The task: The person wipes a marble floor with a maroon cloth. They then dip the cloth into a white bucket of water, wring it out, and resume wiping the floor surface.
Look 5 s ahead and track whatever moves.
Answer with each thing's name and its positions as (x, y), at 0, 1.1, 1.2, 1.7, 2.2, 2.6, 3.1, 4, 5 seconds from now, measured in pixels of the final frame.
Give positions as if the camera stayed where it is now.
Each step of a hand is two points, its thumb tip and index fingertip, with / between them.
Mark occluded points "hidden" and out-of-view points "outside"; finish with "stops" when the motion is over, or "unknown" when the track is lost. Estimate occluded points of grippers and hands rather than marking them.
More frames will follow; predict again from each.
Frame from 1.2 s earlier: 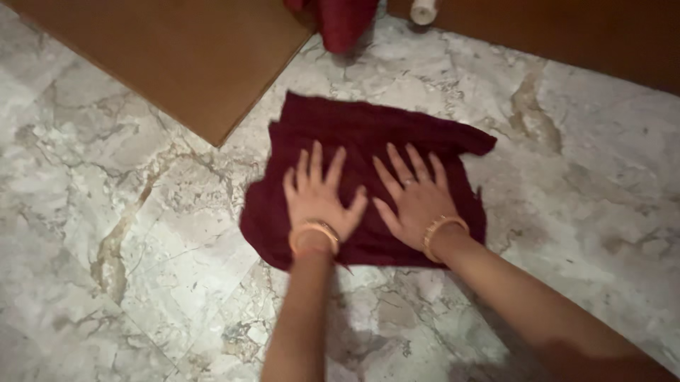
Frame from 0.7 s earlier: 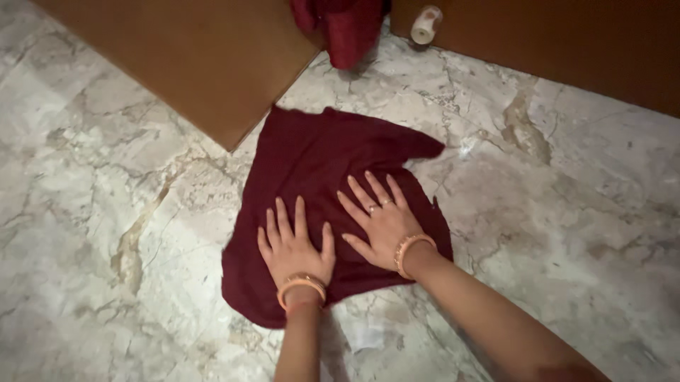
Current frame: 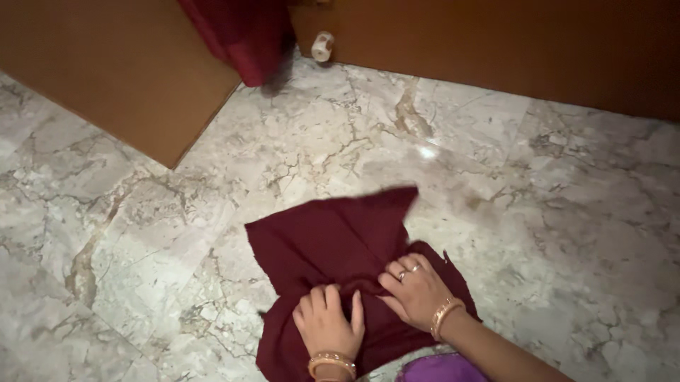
maroon cloth: (351, 281) (310, 209) (308, 197) (363, 117) (443, 143) (399, 173) (265, 194) (361, 248) (548, 244)
left hand: (356, 291)/(336, 289) (333, 204)/(303, 180) (331, 189)/(300, 166) (382, 110)/(354, 88) (460, 147)/(442, 114) (413, 188)/(405, 146) (281, 193)/(256, 166) (389, 235)/(352, 217) (566, 264)/(559, 215)
right hand: (383, 299)/(383, 280) (343, 212)/(333, 175) (340, 198)/(329, 165) (394, 118)/(392, 88) (473, 157)/(488, 127) (422, 195)/(446, 165) (293, 196)/(298, 160) (400, 236)/(393, 197) (575, 277)/(608, 248)

